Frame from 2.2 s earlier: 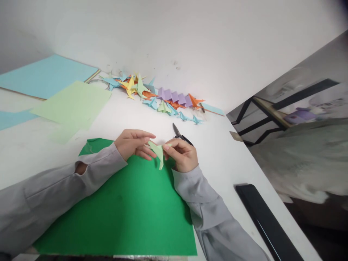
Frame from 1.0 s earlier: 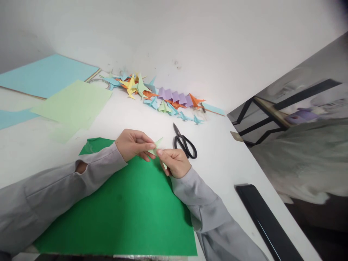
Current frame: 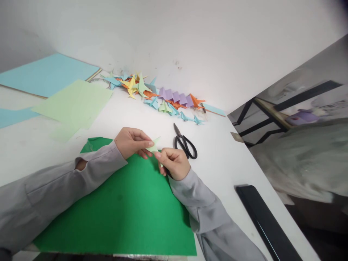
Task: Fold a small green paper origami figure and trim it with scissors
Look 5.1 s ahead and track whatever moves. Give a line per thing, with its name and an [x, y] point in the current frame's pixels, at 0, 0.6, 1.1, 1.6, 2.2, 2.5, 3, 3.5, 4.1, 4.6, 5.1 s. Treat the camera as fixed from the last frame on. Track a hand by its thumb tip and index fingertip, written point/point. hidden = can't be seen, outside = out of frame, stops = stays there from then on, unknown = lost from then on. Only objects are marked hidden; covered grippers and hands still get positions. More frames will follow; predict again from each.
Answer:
small light green origami figure: [154, 146] [156, 150] [153, 154] [154, 154] [153, 155] [155, 155] [154, 155] [153, 156] [150, 157] [147, 157] [159, 160]
left hand: [159, 145]/[152, 144] [160, 153]/[152, 145] [159, 163]/[153, 152] [158, 162]/[154, 152] [160, 161]/[152, 153] [159, 158]/[154, 152] [155, 162]/[155, 153] [155, 164]/[153, 154] [160, 155]/[154, 153] [159, 150]/[151, 155] [162, 157]/[155, 154]
right hand: [154, 151]/[162, 167] [151, 157]/[161, 169] [150, 162]/[169, 175] [150, 163]/[169, 173] [150, 162]/[167, 175] [150, 162]/[169, 173] [152, 159]/[165, 171] [151, 162]/[166, 174] [150, 160]/[167, 172] [146, 163]/[165, 174] [159, 156]/[164, 173]

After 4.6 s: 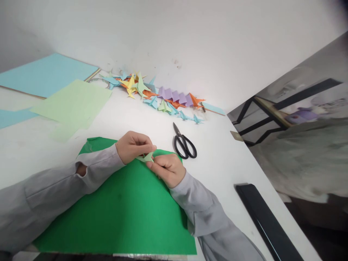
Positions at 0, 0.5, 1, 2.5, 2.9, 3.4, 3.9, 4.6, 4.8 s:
small light green origami figure: [147, 157] [159, 160] [156, 173] [155, 167] [157, 166] [157, 162] [158, 161] [150, 141] [149, 140]
left hand: [159, 150]/[151, 156] [162, 158]/[155, 154] [158, 168]/[156, 165] [159, 167]/[158, 152] [158, 164]/[158, 150] [158, 159]/[155, 146] [158, 138]/[159, 140] [159, 148]/[149, 139] [157, 147]/[148, 139]
right hand: [146, 163]/[165, 174] [159, 156]/[165, 173] [151, 162]/[171, 173] [156, 152]/[163, 175] [157, 152]/[167, 174] [151, 160]/[172, 172] [162, 147]/[167, 172] [154, 151]/[159, 167] [151, 154]/[155, 161]

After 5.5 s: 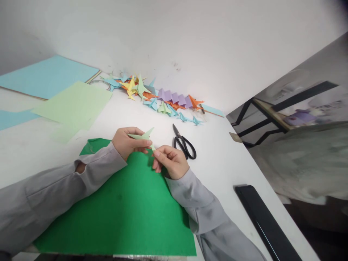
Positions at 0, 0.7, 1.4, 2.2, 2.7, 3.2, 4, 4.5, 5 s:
small light green origami figure: [145, 137] [155, 144] [154, 128] stops
left hand: [156, 143]/[147, 139] [160, 151]/[152, 145] [153, 132]/[149, 131] [151, 134]/[152, 126] [152, 133]/[151, 132] [154, 134]/[152, 133] [155, 131]/[150, 129] [156, 134]/[151, 128] [154, 131]/[152, 129]
right hand: [153, 151]/[153, 156] [155, 150]/[158, 153] [153, 131]/[154, 135] [153, 133]/[156, 128] [151, 133]/[151, 132] [152, 131]/[154, 133] [153, 132]/[156, 131] stops

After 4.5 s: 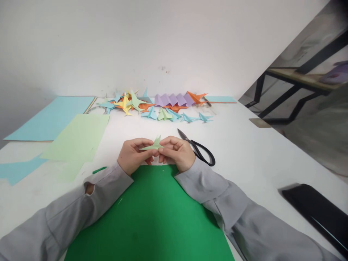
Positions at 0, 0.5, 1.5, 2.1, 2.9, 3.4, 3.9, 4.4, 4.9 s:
left hand: [161, 152]/[155, 145] [157, 149]/[155, 147] [157, 149]/[157, 147] [153, 148]/[153, 146] [154, 149]/[155, 147] [154, 148]/[154, 144] [151, 146]/[152, 143] [147, 143]/[152, 140] [150, 144]/[152, 138]
right hand: [157, 149]/[161, 145] [155, 150]/[160, 146] [159, 151]/[159, 148] [161, 149]/[159, 147] [163, 150]/[159, 147] [165, 148]/[161, 145] [163, 148]/[160, 145] stops

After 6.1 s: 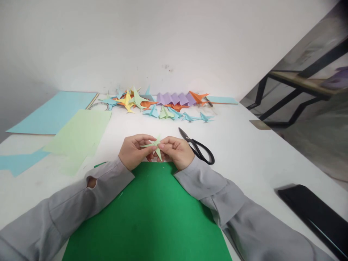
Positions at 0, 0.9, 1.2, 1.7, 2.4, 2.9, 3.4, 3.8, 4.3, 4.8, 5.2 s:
left hand: [161, 148]/[157, 140] [160, 147]/[157, 152] [162, 148]/[154, 153] [161, 146]/[155, 151] [159, 144]/[155, 151] [160, 143]/[156, 151] [161, 143]/[157, 151] [161, 142]/[155, 151] [160, 141]/[157, 151] [158, 141]/[152, 148] [158, 141]/[153, 148]

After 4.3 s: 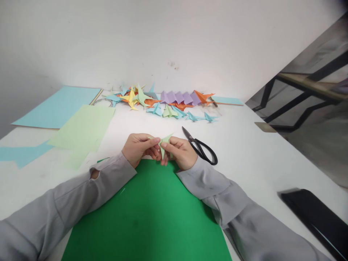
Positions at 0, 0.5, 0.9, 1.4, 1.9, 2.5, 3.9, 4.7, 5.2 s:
left hand: [164, 139]/[160, 148] [161, 138]/[155, 145] [162, 139]/[156, 145] [161, 139]/[158, 140] [159, 138]/[157, 142] [159, 139]/[157, 143] [163, 141]/[156, 148] [161, 139]/[156, 145] [160, 143]/[158, 142]

